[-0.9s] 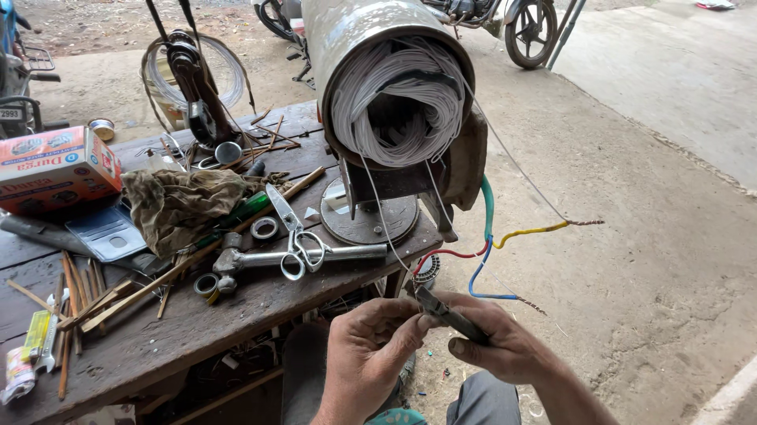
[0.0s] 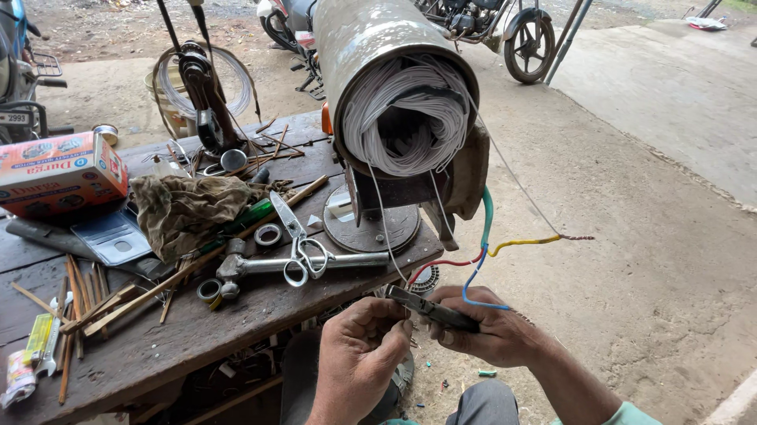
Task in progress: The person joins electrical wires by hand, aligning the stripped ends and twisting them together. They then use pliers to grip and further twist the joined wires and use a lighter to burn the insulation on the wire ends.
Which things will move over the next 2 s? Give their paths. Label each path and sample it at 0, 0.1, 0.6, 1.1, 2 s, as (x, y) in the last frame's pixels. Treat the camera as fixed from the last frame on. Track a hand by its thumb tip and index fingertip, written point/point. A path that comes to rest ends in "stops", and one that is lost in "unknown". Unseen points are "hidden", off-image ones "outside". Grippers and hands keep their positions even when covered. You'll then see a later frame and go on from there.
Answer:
dark-handled pliers: (431, 311) (430, 309) (430, 311) (436, 357) (354, 238)
red wire joined to white lead: (419, 270) (417, 271) (417, 271) (418, 271) (454, 262)
left hand: (409, 327)/(410, 318) (406, 327)/(408, 321) (409, 324)/(408, 320) (413, 312)/(415, 310) (359, 302)/(353, 303)
right hand: (437, 341)/(437, 332) (435, 340)/(441, 326) (427, 341)/(434, 330) (429, 373)/(422, 374) (308, 274)/(315, 257)

